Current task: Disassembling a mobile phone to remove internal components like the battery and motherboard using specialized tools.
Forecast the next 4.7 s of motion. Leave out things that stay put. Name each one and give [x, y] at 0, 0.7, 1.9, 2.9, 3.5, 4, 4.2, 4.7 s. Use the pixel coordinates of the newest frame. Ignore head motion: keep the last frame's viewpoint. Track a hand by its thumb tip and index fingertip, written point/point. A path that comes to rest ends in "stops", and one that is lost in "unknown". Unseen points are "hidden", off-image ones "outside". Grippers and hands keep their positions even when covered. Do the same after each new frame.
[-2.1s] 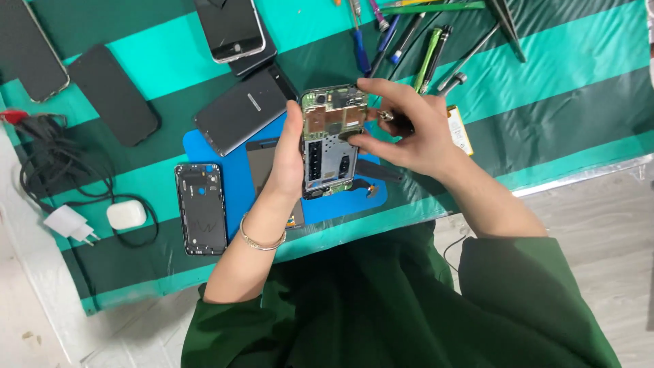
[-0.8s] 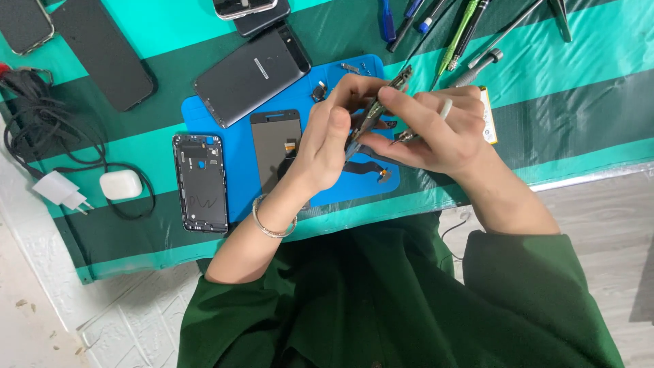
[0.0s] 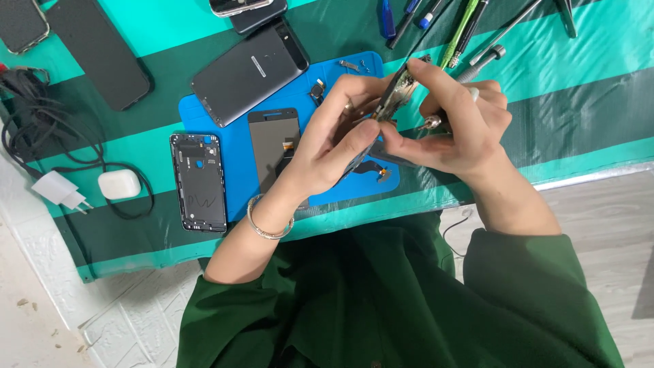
opened phone chassis with green motherboard: [383, 114] [374, 108] [347, 97] [350, 103] [370, 111] [379, 115] [369, 108] [374, 112]
black and silver precision screwdriver: [434, 123] [426, 113] [433, 103] [454, 75] [442, 103] [452, 120] [454, 106] [462, 116]
left hand: [374, 127]/[390, 91] [364, 105]/[381, 80] [313, 86]/[339, 66] [308, 93]/[332, 92] [337, 99]/[370, 94] [344, 101]/[379, 92] [331, 90]/[363, 81] [337, 100]/[370, 82]
right hand: [377, 127]/[414, 68] [381, 113]/[411, 62] [418, 89]/[405, 78] [443, 86]/[457, 57] [386, 110]/[425, 50] [385, 131]/[430, 61] [387, 120]/[434, 54] [395, 122]/[439, 66]

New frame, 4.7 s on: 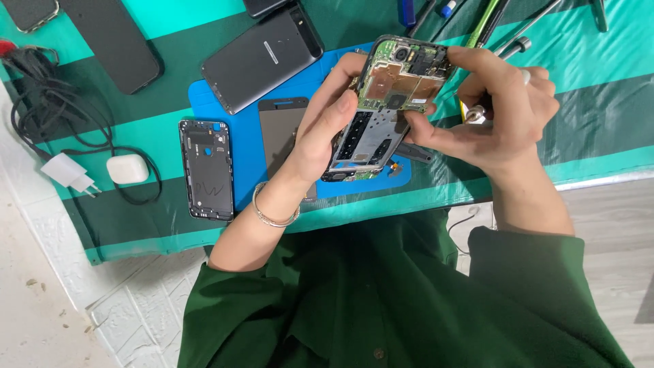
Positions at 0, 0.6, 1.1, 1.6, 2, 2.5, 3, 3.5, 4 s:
opened phone chassis with green motherboard: [386, 108] [394, 113] [407, 105] [394, 115] [387, 116] [388, 119] [384, 116] [376, 107] [386, 96]
black and silver precision screwdriver: [477, 114] [470, 125] [460, 128] [470, 124] [525, 61] [514, 89] [535, 93] [528, 76] [488, 85]
left hand: [349, 95]/[384, 77] [375, 116]/[405, 83] [393, 124]/[416, 92] [372, 107]/[402, 87] [354, 106]/[387, 92] [353, 108]/[390, 92] [343, 100]/[386, 80] [333, 88]/[382, 59] [334, 82]/[369, 58]
right hand: [407, 118]/[456, 62] [395, 131]/[450, 62] [391, 127]/[448, 69] [406, 122]/[461, 62] [504, 70]/[522, 16] [477, 84]/[483, 74] [480, 87]/[487, 80] [460, 82]/[469, 78] [426, 98]/[444, 94]

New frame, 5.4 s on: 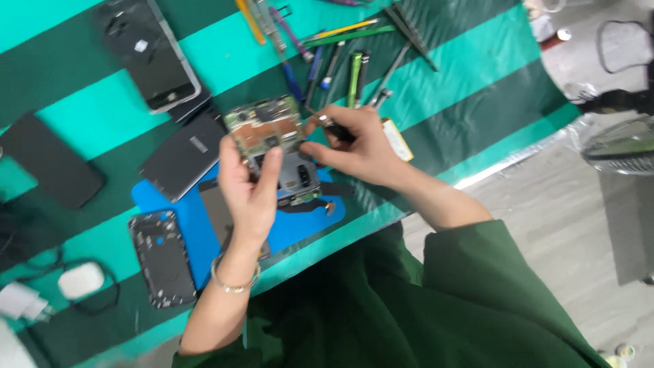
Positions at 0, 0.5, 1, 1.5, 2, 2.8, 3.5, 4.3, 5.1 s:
opened phone chassis with green motherboard: [276, 145] [275, 152] [280, 154] [283, 154] [289, 158] [290, 160] [217, 251] [209, 231] [184, 220]
black and silver precision screwdriver: [333, 127] [341, 126] [347, 124] [344, 121] [338, 124] [340, 127] [350, 191] [323, 133] [279, 109]
left hand: [275, 149]/[260, 130] [269, 154]/[255, 138] [270, 158]/[260, 138] [269, 156]/[255, 136] [274, 164]/[272, 142] [275, 170]/[270, 146] [170, 317]/[166, 249] [175, 287]/[133, 212] [125, 266]/[119, 200]
right hand: [302, 147]/[307, 134] [307, 141]/[311, 128] [312, 141]/[316, 124] [314, 139]/[320, 130] [314, 138]/[330, 146] [315, 141]/[328, 146] [272, 221]/[302, 171] [271, 217]/[292, 152] [233, 169]/[279, 145]

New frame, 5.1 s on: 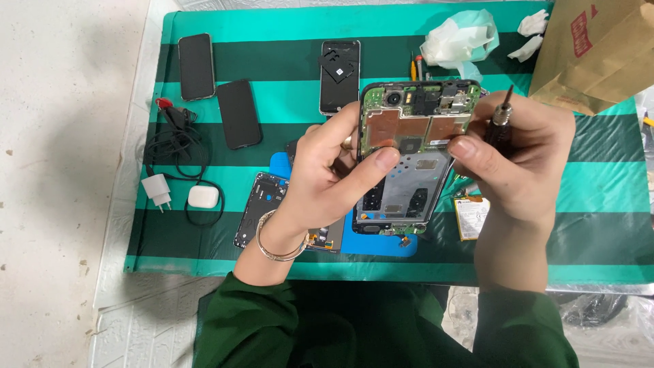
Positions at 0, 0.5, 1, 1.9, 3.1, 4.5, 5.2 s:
opened phone chassis with green motherboard: [413, 153] [412, 155] [414, 166] stops
black and silver precision screwdriver: [500, 121] [517, 131] [544, 154] [492, 186] [494, 161] [504, 162] [526, 136]
left hand: [394, 154]/[396, 127] [391, 159]/[392, 137] [397, 168]/[400, 116] [401, 178]/[403, 124] [406, 171]/[411, 119] [410, 168]/[420, 118] [404, 164]/[412, 112]
right hand: [456, 139]/[476, 143] [446, 133]/[480, 113] [471, 133]/[498, 125] [447, 152]/[462, 143] [445, 145]/[470, 136] [447, 149]/[473, 146] [465, 140]/[476, 130]

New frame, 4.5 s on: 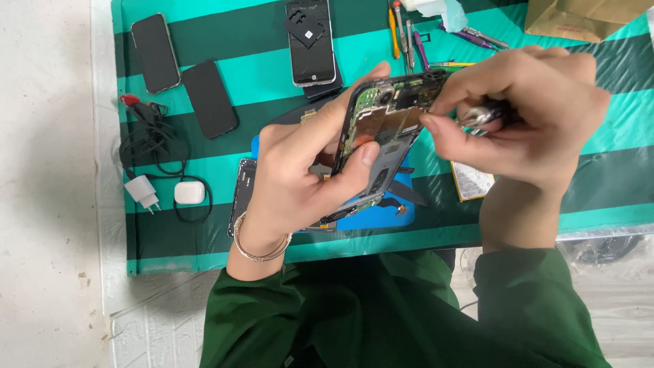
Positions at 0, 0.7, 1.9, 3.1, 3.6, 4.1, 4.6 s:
opened phone chassis with green motherboard: [384, 141] [383, 138] [372, 138] [358, 146] [354, 131] stops
black and silver precision screwdriver: [482, 119] [505, 83] [499, 85] [495, 104] [461, 127] [462, 118] [460, 114]
left hand: [373, 141]/[375, 79] [367, 137]/[366, 74] [351, 124]/[353, 95] [361, 130]/[334, 100] [360, 129]/[326, 102] [368, 134]/[333, 107] [367, 129]/[330, 104]
right hand: [415, 112]/[446, 104] [434, 98]/[446, 84] [424, 100]/[459, 80] [429, 113]/[457, 92] [398, 108]/[420, 98] [399, 105]/[426, 99] [394, 90]/[420, 92]

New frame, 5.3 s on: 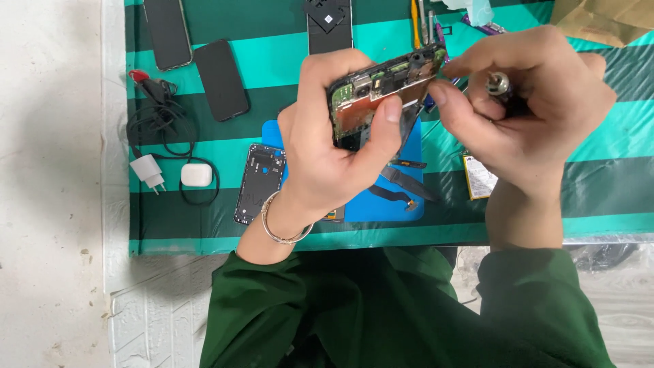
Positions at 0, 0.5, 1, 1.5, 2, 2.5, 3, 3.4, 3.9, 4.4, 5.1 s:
opened phone chassis with green motherboard: [384, 102] [402, 87] [409, 83] [406, 84] [410, 82] [392, 136] [404, 149] [409, 145] [416, 159] [424, 152] [427, 146]
black and silver precision screwdriver: [500, 86] [492, 70] [493, 101] [487, 97] [504, 79] [472, 75] [489, 72] [494, 58] [505, 65] [513, 60] [518, 57]
left hand: [394, 106]/[366, 75] [397, 102]/[336, 60] [400, 89]/[350, 76] [355, 76]/[346, 79] [372, 85]/[342, 71] [374, 107]/[380, 89] [391, 114]/[393, 89] [373, 102]/[398, 72] [361, 118]/[393, 85] [377, 141]/[400, 115] [391, 160]/[406, 110]
right hand: [435, 69]/[467, 69] [457, 81]/[465, 72] [458, 99]/[476, 75] [449, 99]/[467, 72] [468, 84]/[476, 61] [441, 100]/[454, 94] [440, 93]/[461, 102] [446, 80]/[462, 92] [459, 92]/[465, 97] [466, 82]/[473, 91] [479, 85]/[477, 80]

